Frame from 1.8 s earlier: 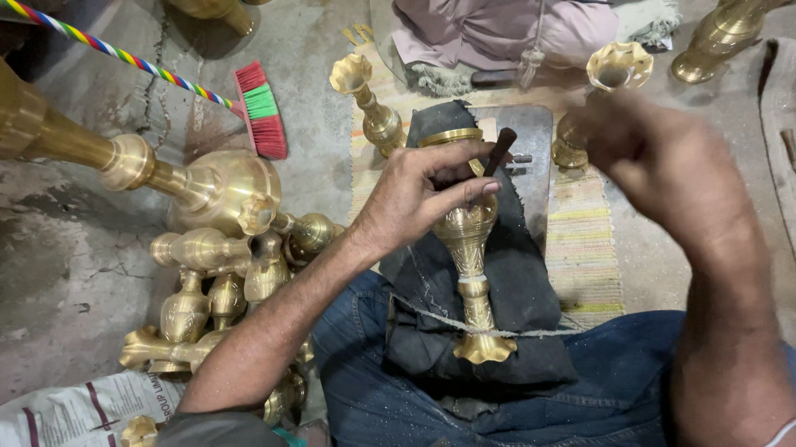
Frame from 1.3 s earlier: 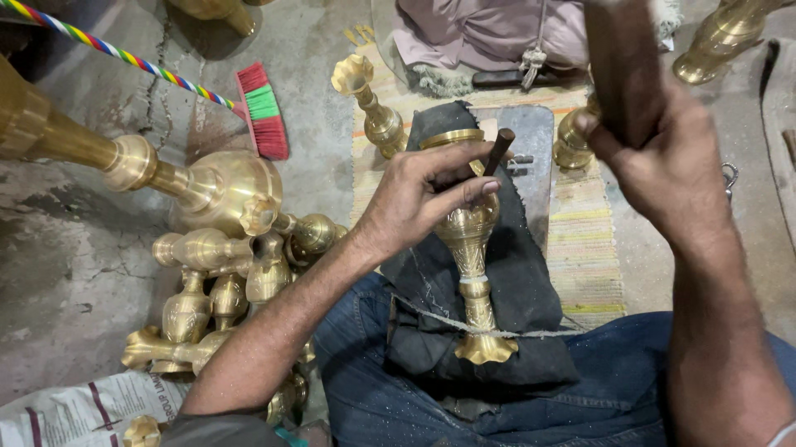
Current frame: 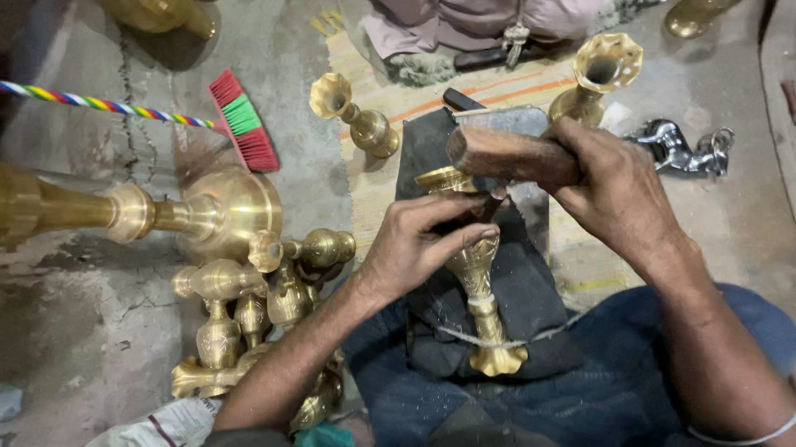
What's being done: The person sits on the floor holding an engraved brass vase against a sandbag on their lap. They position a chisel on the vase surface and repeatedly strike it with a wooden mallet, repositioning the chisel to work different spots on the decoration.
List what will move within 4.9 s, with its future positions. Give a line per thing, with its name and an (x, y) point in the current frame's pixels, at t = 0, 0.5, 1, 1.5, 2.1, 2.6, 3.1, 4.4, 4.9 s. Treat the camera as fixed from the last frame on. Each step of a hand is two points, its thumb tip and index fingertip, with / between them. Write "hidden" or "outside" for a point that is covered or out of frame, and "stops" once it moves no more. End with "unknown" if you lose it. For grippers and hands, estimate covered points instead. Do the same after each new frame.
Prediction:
wooden mallet stick: (516, 156) (569, 185) (630, 173) (618, 181) (600, 175) (582, 189) (576, 187) (578, 191) (648, 181)
dark metal chisel: (486, 209) (503, 209) (503, 205) (503, 202) (501, 205) (496, 209) (495, 205) (495, 205) (503, 201)
left hand: (486, 231)/(485, 203) (492, 235)/(496, 194) (490, 238)/(499, 196) (490, 233)/(498, 190) (489, 239)/(498, 197) (489, 234)/(498, 191) stops
right hand: (548, 171)/(557, 131) (595, 215)/(604, 172) (615, 208)/(633, 184) (601, 203)/(626, 176) (602, 202)/(624, 171) (629, 195)/(638, 175) (627, 198)/(630, 178) (617, 211)/(633, 187) (602, 200)/(633, 192)

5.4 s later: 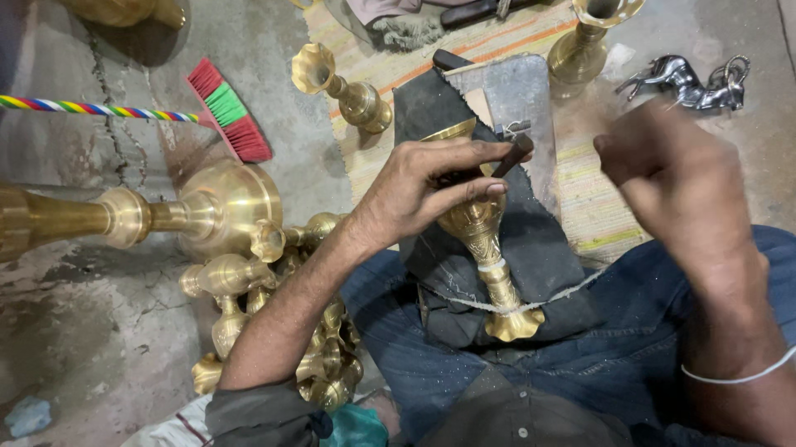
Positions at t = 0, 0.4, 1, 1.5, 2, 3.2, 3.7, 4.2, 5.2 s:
wooden mallet stick: (628, 134) (655, 118) (685, 106) (593, 149) (676, 140) (570, 65) outside (615, 65) (602, 60)
dark metal chisel: (509, 160) (511, 160) (512, 164) (509, 169) (519, 166) (490, 133) (493, 132) stops
left hand: (491, 192)/(502, 150) (492, 191)/(505, 148) (494, 195)/(511, 151) (497, 192)/(519, 149) (500, 192)/(524, 151) (490, 168)/(494, 121) stops
right hand: (615, 158)/(634, 133) (616, 154)/(629, 131) (623, 155)/(639, 141) (629, 155)/(653, 138) (633, 161)/(665, 149) (612, 101)/(625, 59) (601, 96)/(603, 67) (613, 110)/(634, 81) (609, 98)/(637, 78)

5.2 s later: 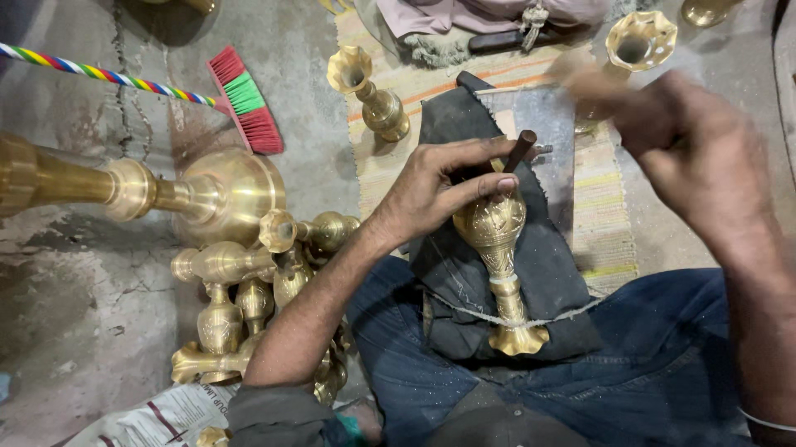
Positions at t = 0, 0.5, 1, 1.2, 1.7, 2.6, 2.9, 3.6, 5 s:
wooden mallet stick: (618, 102) (676, 84) (636, 124) (669, 103) (599, 131) (526, 130) (515, 136) (549, 111) (544, 34)
dark metal chisel: (516, 155) (519, 157) (519, 158) (519, 158) (518, 158) (399, 205) (428, 191) (481, 134) (490, 130)
engraved brass vase: (495, 243) (495, 243) (495, 243) (495, 243) (495, 243) (495, 236) (495, 236) (513, 236) (513, 236)
left hand: (503, 187)/(510, 147) (501, 185)/(514, 148) (504, 186)/(521, 150) (502, 184)/(517, 147) (500, 186)/(516, 150) (403, 204)/(395, 181) (437, 197)/(431, 173) (494, 150)/(479, 122) (509, 144)/(492, 131)
right hand: (620, 137)/(648, 123) (622, 142)/(637, 132) (620, 154)/(649, 132) (623, 157)/(642, 132) (631, 157)/(640, 135) (512, 197)/(516, 114) (501, 205)/(510, 123) (543, 160)/(556, 109) (598, 25)/outside

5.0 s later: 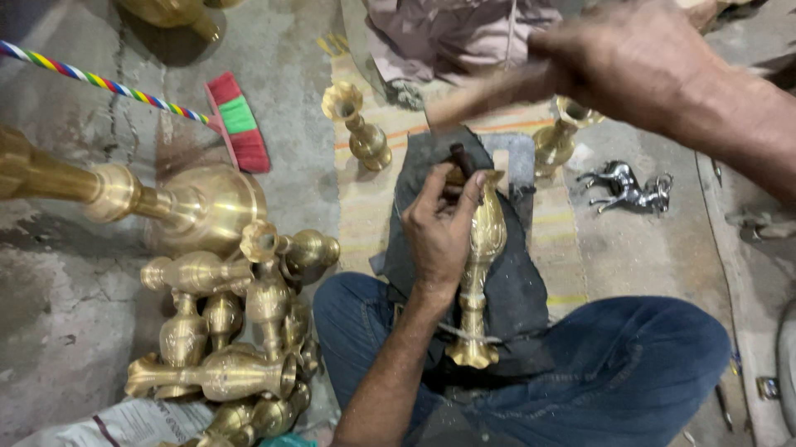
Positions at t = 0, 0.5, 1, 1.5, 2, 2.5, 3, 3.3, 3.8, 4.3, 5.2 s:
wooden mallet stick: (510, 89) (510, 86) (524, 54) (525, 58) (527, 110) (527, 112) (525, 106) (559, 51) (578, 51) (581, 54) (530, 114)
dark metal chisel: (463, 165) (465, 162) (468, 161) (472, 158) (474, 159) (475, 160) (475, 157) (477, 158) stops
right hand: (553, 87)/(537, 45) (560, 93)/(546, 42) (569, 107)/(571, 66) (579, 96)/(565, 66) (574, 107)/(579, 77) (576, 106)/(574, 78) (578, 117)/(569, 73) (581, 109)/(588, 85) (570, 109)/(585, 84) (564, 117)/(570, 93) (582, 135)/(585, 100)

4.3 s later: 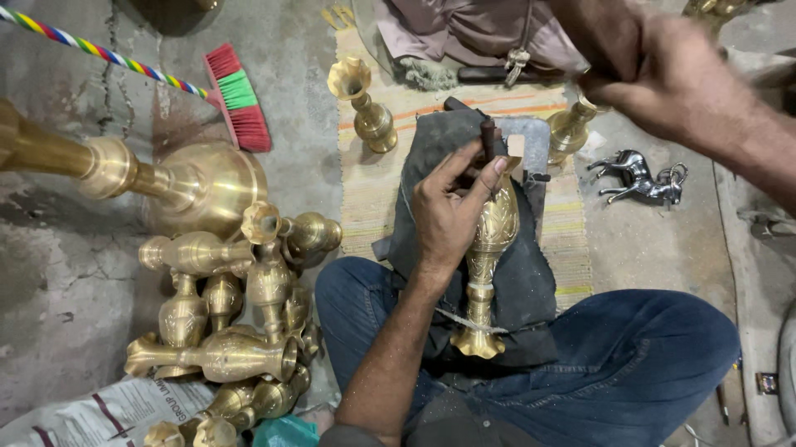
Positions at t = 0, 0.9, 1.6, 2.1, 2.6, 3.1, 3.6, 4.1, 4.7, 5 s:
wooden mallet stick: (603, 35) (545, 98) (551, 123) (555, 134) (555, 133) (556, 135) (562, 134) (593, 121) (606, 120) (564, 135)
dark metal chisel: (489, 143) (489, 148) (507, 159) (508, 161) (510, 160) (512, 159) stops
left hand: (498, 165)/(484, 141) (501, 173)/(490, 153) (507, 189)/(511, 154) (507, 188)/(511, 158) (510, 185)/(511, 152) (509, 184)/(512, 157) (511, 183)/(514, 150) (508, 185)/(511, 156) stops
right hand: (581, 102)/(588, 77) (598, 122)/(604, 84) (564, 158)/(575, 122) (575, 150)/(584, 118) (580, 157)/(591, 116) (579, 162)/(588, 125) (593, 153)/(604, 117) (590, 155)/(604, 123) (589, 168)/(602, 128) (593, 169)/(607, 136)

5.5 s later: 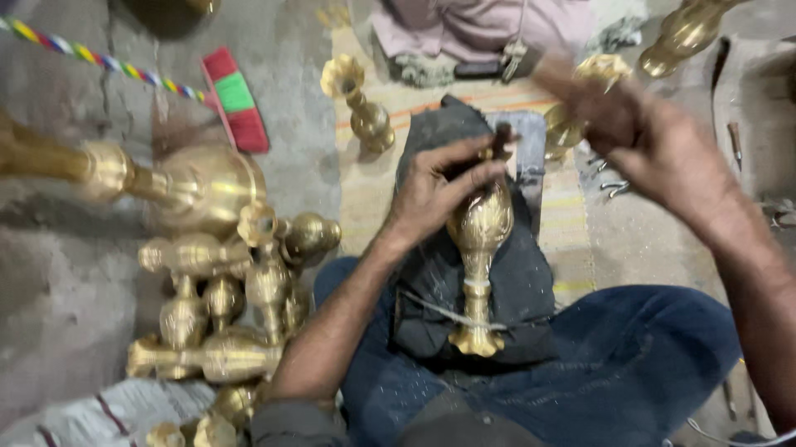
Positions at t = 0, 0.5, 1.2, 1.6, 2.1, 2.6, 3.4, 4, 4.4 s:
wooden mallet stick: (587, 102) (533, 91) (534, 101) (535, 88) (569, 53) (572, 56) (536, 94) (501, 101) (541, 98)
dark metal chisel: (500, 145) (483, 145) (484, 146) (482, 144) (483, 143) (483, 143) (419, 144) (485, 143) (480, 153)
left hand: (501, 171)/(502, 137) (493, 172)/(485, 144) (494, 170)/(487, 144) (493, 169)/(485, 145) (493, 170)/(488, 145) (492, 171)/(488, 147) (437, 153)/(436, 131) (493, 170)/(494, 140) (490, 180)/(493, 152)
right hand: (594, 146)/(610, 113) (573, 117)/(566, 71) (577, 106)/(587, 70) (588, 95)/(584, 55) (581, 110)/(580, 62) (586, 114)/(589, 61) (510, 141)/(515, 133) (488, 147)/(490, 123) (559, 140)/(567, 107)

